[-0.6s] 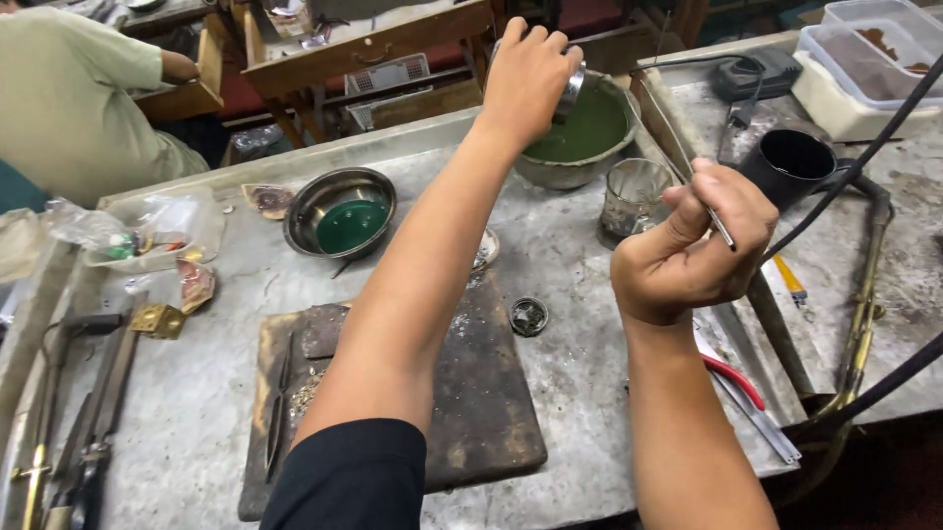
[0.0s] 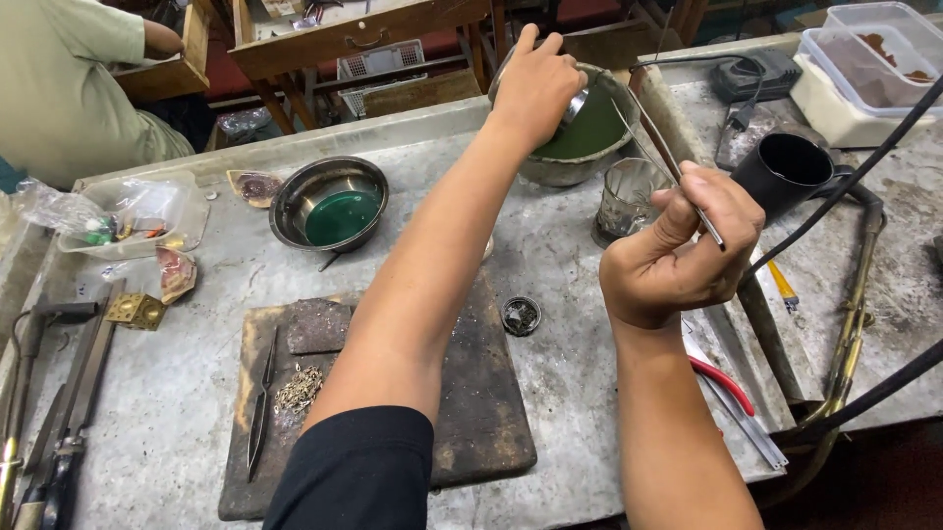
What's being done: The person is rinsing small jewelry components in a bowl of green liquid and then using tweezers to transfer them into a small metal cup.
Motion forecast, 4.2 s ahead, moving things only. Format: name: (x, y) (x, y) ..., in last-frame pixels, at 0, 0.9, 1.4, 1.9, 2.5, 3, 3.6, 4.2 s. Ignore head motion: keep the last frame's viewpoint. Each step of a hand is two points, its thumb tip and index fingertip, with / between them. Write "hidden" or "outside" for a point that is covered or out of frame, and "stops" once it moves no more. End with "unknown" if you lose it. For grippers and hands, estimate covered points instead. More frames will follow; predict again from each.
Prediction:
stainless steel cup: (560, 96) (566, 61) (526, 46) (489, 49) (276, 134) (238, 134) (422, 135) (391, 156)
silver metal tweezers: (670, 166) (674, 172) (668, 166) (670, 173) (651, 176) (642, 180) (597, 177) (579, 175)
left hand: (546, 99)/(565, 96) (600, 65)/(549, 54) (564, 47)/(512, 49) (526, 46)/(482, 42) (282, 174)/(270, 97) (277, 180)/(308, 145) (447, 156)/(405, 105) (356, 141)/(325, 97)
right hand: (692, 205)/(692, 182) (696, 210)/(698, 179) (691, 207)/(691, 183) (692, 208)/(693, 181) (676, 208)/(676, 178) (667, 213)/(663, 178) (620, 192)/(616, 173) (595, 181)/(594, 168)

